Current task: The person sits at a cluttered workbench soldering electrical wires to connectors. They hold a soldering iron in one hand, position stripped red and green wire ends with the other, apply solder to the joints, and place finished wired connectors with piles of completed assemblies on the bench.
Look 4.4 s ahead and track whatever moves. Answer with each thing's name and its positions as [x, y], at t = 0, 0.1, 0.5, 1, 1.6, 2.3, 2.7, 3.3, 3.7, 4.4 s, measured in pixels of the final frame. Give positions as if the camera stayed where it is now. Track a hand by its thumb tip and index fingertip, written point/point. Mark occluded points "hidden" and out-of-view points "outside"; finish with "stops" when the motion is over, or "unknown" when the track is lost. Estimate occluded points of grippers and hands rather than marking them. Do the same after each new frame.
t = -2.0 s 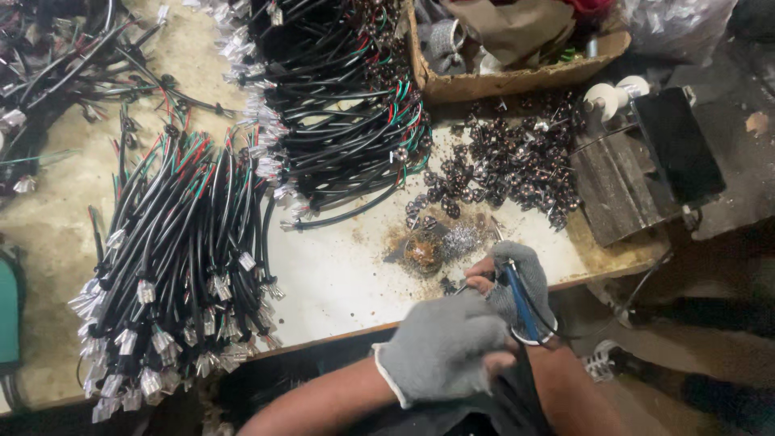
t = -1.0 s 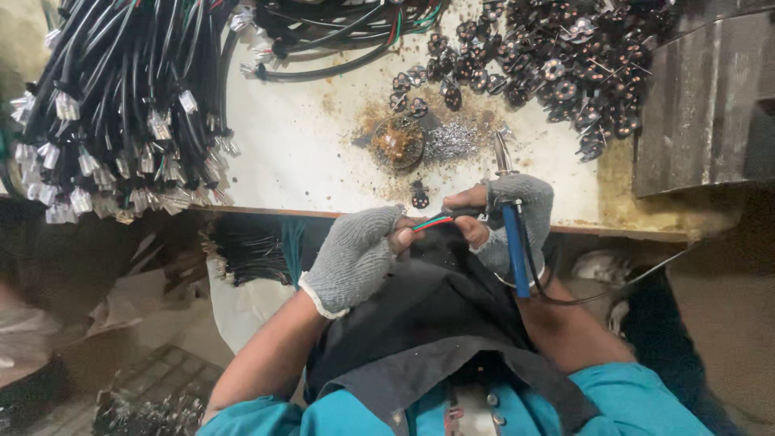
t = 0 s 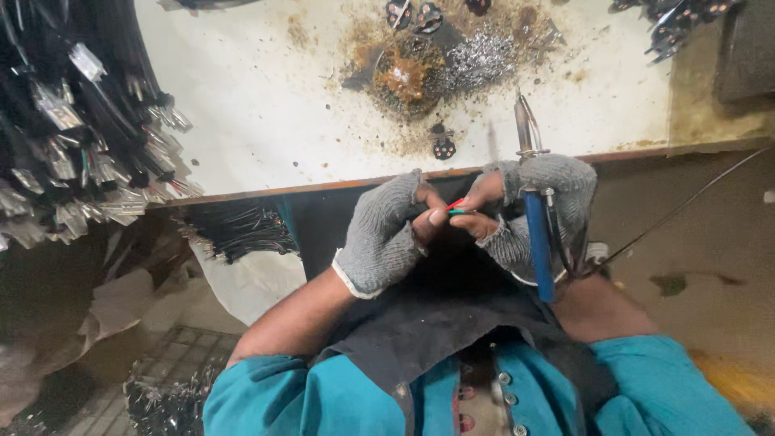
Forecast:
blue-handled soldering iron: [534, 200] [529, 200] [526, 195] [539, 175] [539, 179] [527, 163] [531, 170] [538, 165] [530, 164] [535, 172]
black cable with red and green wires: [448, 212] [442, 211] [447, 214] [452, 213] [442, 193] [440, 184] [441, 183] [435, 175] [440, 180] [399, 211]
left hand: [443, 210]/[433, 215] [435, 208]/[427, 218] [443, 218]/[428, 222] [445, 230]/[446, 214] [450, 199]/[438, 193] [446, 188]/[433, 181] [443, 189]/[434, 182] [436, 180]/[428, 172] [440, 184]/[433, 180] [418, 173]/[402, 174]
right hand: [450, 212]/[468, 207] [444, 213]/[461, 212] [456, 210]/[465, 201] [469, 191]/[476, 189] [461, 196]/[469, 186] [463, 192]/[464, 165] [466, 178]/[469, 171] [460, 177]/[466, 166] [456, 171]/[461, 167] [456, 165]/[466, 161]

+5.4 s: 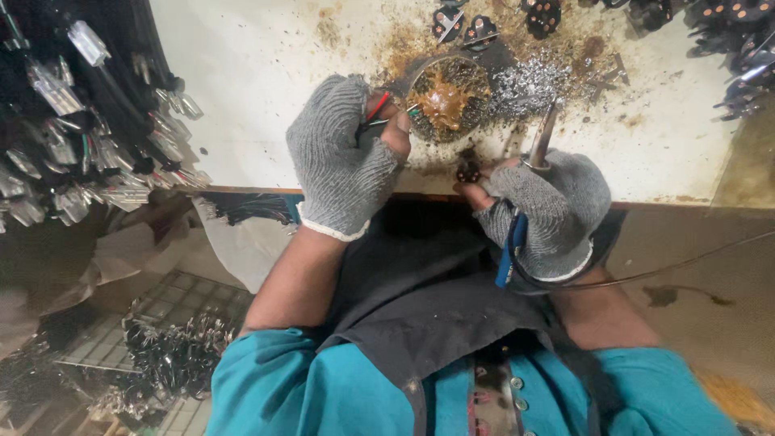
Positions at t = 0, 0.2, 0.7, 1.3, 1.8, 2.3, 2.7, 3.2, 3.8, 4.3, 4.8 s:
blue-handled soldering iron: [526, 197] [525, 199] [524, 202] [549, 237] [533, 233] [526, 249] [517, 253] [515, 252] [522, 252] [516, 253] [534, 249]
black cable with red and green wires: [371, 117] [364, 115] [365, 112] [443, 198] [447, 195] stops
left hand: [400, 116]/[380, 114] [393, 116]/[377, 112] [389, 114]/[377, 113] [444, 211]/[443, 195] [451, 214]/[448, 191] [455, 208]/[445, 192] [455, 205]/[446, 183] [451, 201]/[445, 185] [448, 207]/[446, 176] [453, 206]/[445, 182] [454, 202]/[446, 184]
right hand: [471, 187]/[490, 189] [468, 187]/[488, 192] [470, 188]/[480, 181] [508, 258]/[523, 194] [491, 238]/[512, 204] [497, 241]/[498, 226] [500, 243]/[490, 225] [495, 238]/[488, 221] [504, 247]/[499, 226] [497, 248]/[490, 228] [498, 233]/[506, 217]

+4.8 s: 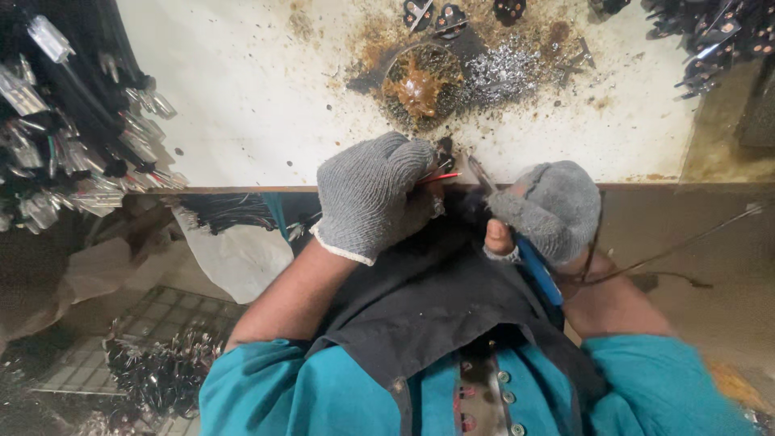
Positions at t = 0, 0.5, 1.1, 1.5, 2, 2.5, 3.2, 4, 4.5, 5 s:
blue-handled soldering iron: [515, 230] [529, 194] [526, 187] [534, 188] [538, 189] [539, 187] [535, 184] [539, 169] [535, 168] [532, 170]
black cable with red and green wires: [430, 178] [427, 180] [432, 184] [446, 193] [446, 193] [447, 198] [444, 196] [340, 105] stops
round black connector with copper contacts: [443, 160] [443, 160] [445, 163] [444, 164] [429, 155] [434, 158] [432, 155] [346, 60] [346, 51] [346, 57]
left hand: [435, 189]/[425, 171] [431, 186]/[424, 174] [435, 192]/[425, 176] [438, 209]/[440, 189] [443, 197]/[437, 190] [443, 211]/[434, 198] [435, 210]/[428, 198] [362, 109]/[346, 108] [366, 100]/[350, 96] [367, 100]/[353, 97]
right hand: [479, 217]/[486, 201] [464, 194]/[473, 172] [448, 182]/[461, 172] [456, 189]/[467, 181] [454, 183]/[463, 184] [461, 201]/[475, 188] [454, 197]/[464, 186] [474, 145]/[483, 142] [471, 153]/[484, 143] [470, 154]/[480, 149]

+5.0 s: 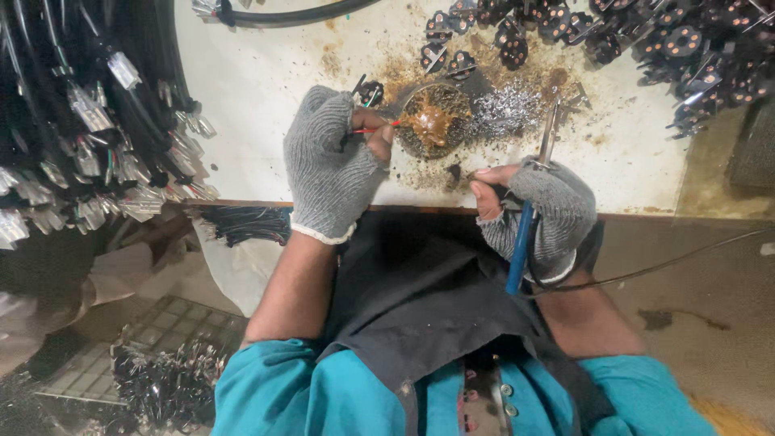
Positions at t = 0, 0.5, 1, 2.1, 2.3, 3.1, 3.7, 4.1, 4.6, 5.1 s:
blue-handled soldering iron: [532, 197] [529, 211] [549, 237] [498, 209] [498, 207] [503, 254] [497, 257] [511, 257] [502, 263] [498, 256]
black cable with red and green wires: [364, 130] [365, 170] [440, 232] [443, 189] [443, 189] [438, 189] stops
round black connector with copper contacts: [369, 93] [377, 130] [466, 212] [448, 181] stops
left hand: [386, 130]/[374, 127] [388, 177]/[375, 182] [452, 248]/[440, 244] [436, 207]/[433, 185] [437, 203]/[434, 183] [436, 205]/[435, 186] stops
right hand: [476, 181]/[485, 176] [467, 195]/[485, 187] [467, 229]/[486, 208] [456, 202]/[467, 187] [452, 201]/[471, 188] [482, 247]/[479, 233] [468, 250]/[474, 245] [479, 247]/[479, 231] [480, 255]/[471, 243] [476, 247]/[472, 233]

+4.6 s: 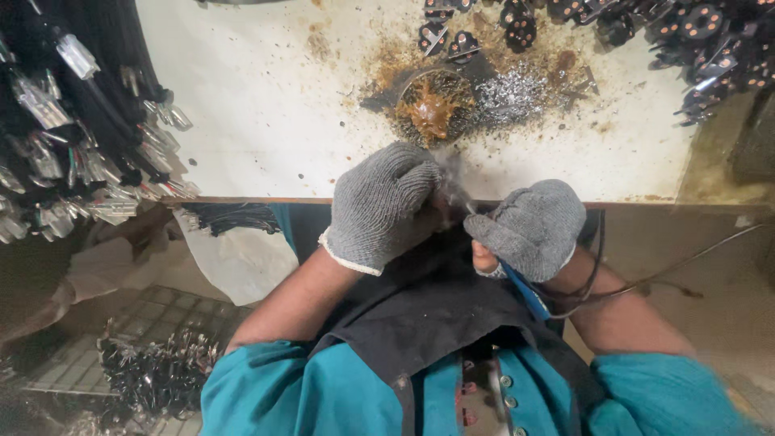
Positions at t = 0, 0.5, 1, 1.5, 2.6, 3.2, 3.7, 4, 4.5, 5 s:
blue-handled soldering iron: [501, 254] [498, 249] [547, 228] [625, 64] [589, 215] [533, 178] [511, 212] [555, 229] [497, 222] [508, 228]
black cable with red and green wires: [440, 187] [438, 188] [441, 189] [441, 192] [444, 193] [442, 189] [443, 194] [445, 193] [403, 207] hidden
round black connector with copper contacts: hidden hidden hidden hidden [512, 181] [496, 156] [482, 168] [481, 166] [481, 166] [468, 169]
left hand: [436, 201]/[433, 185] [438, 204]/[433, 186] [439, 197]/[435, 190] [441, 190]/[432, 188] [439, 192]/[436, 189] [439, 196]/[434, 192] [440, 198]/[432, 192] [438, 196]/[433, 195] [382, 233]/[381, 195] unknown
right hand: [478, 246]/[469, 235] [476, 239]/[472, 226] [506, 230]/[519, 199] [595, 28]/outside [519, 189]/[530, 172] [488, 159]/[499, 151] [481, 182]/[480, 182] [492, 201]/[498, 189] [474, 202]/[454, 185] [504, 182]/[493, 161]

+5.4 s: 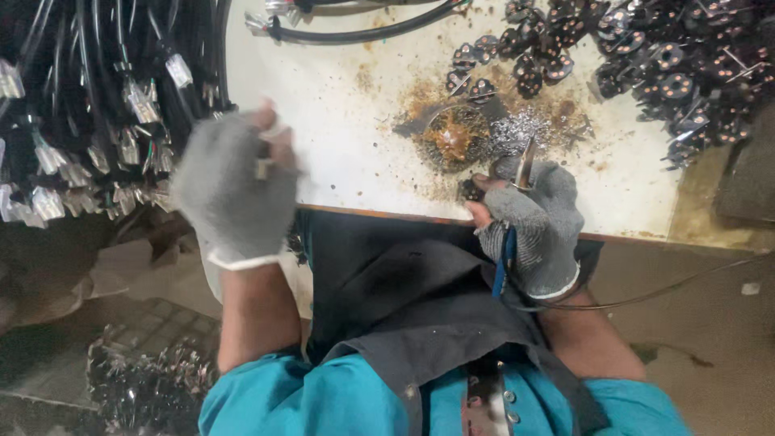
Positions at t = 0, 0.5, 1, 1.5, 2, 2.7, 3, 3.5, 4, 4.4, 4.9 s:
blue-handled soldering iron: [513, 218] [508, 223] [509, 225] [509, 229] [505, 230] [579, 258] [536, 250] [532, 250] [541, 242] [524, 239] [512, 241]
black cable with red and green wires: hidden hidden outside outside [284, 161] [449, 250] [459, 247] [449, 248] [454, 254] [459, 263] [452, 262]
left hand: [288, 131]/[276, 121] outside outside outside [284, 168]/[294, 163] [430, 257]/[424, 257] [457, 258]/[457, 227] [442, 249]/[435, 250] [447, 257]/[442, 249] [446, 278]/[444, 256] [430, 284]/[437, 260]
right hand: [475, 204]/[483, 192] [469, 205]/[480, 182] [468, 206]/[486, 196] [471, 211]/[487, 197] [470, 211]/[483, 190] [497, 243]/[498, 234] [469, 239]/[472, 234] [472, 258]/[465, 242] [479, 261]/[479, 246] [467, 260]/[478, 251] [458, 255]/[467, 245]

